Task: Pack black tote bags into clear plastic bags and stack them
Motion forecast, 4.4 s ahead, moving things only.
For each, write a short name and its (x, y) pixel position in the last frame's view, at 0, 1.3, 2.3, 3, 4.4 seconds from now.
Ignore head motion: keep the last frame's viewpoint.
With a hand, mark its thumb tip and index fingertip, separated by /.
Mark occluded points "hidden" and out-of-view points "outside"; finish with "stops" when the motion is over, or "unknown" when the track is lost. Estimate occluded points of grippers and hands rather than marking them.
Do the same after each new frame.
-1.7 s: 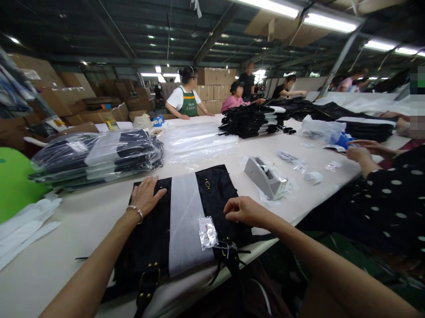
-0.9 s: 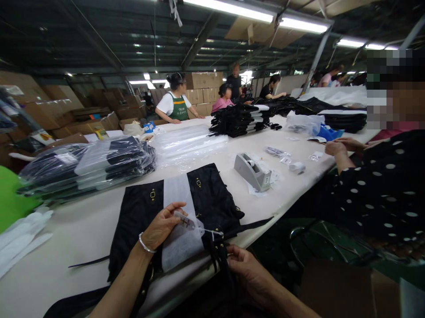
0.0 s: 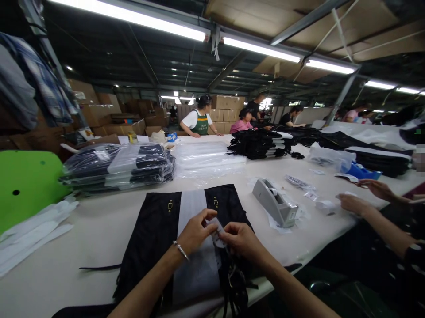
black tote bag with white paper band: (191, 246) (191, 246) (192, 247) (193, 242) (199, 229)
hang tag in clear sleeve: (216, 231) (215, 249) hidden hidden hidden
left hand: (216, 226)/(218, 216) (215, 249)/(218, 241) (213, 255)/(214, 250) (211, 252)/(213, 248) (180, 199)/(177, 190)
right hand: (220, 233)/(225, 238) (229, 240)/(225, 243) (214, 218)/(217, 220) (209, 222)/(211, 218) (201, 177)/(202, 176)

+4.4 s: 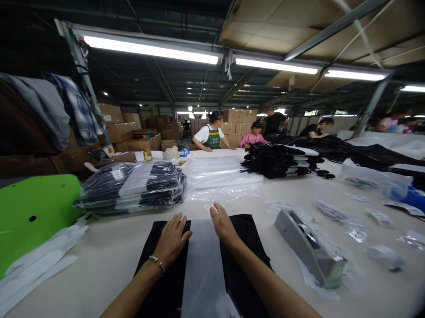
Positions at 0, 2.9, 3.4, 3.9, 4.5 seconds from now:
clear plastic bag: hidden hidden (221, 200) (216, 211) (224, 215)

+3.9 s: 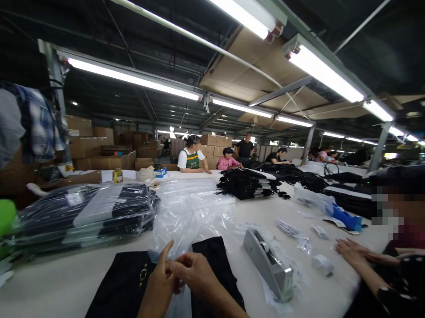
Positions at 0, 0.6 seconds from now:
left hand: (182, 264)/(170, 242) (178, 286)/(172, 274)
right hand: (173, 266)/(173, 272) (207, 240)/(208, 246)

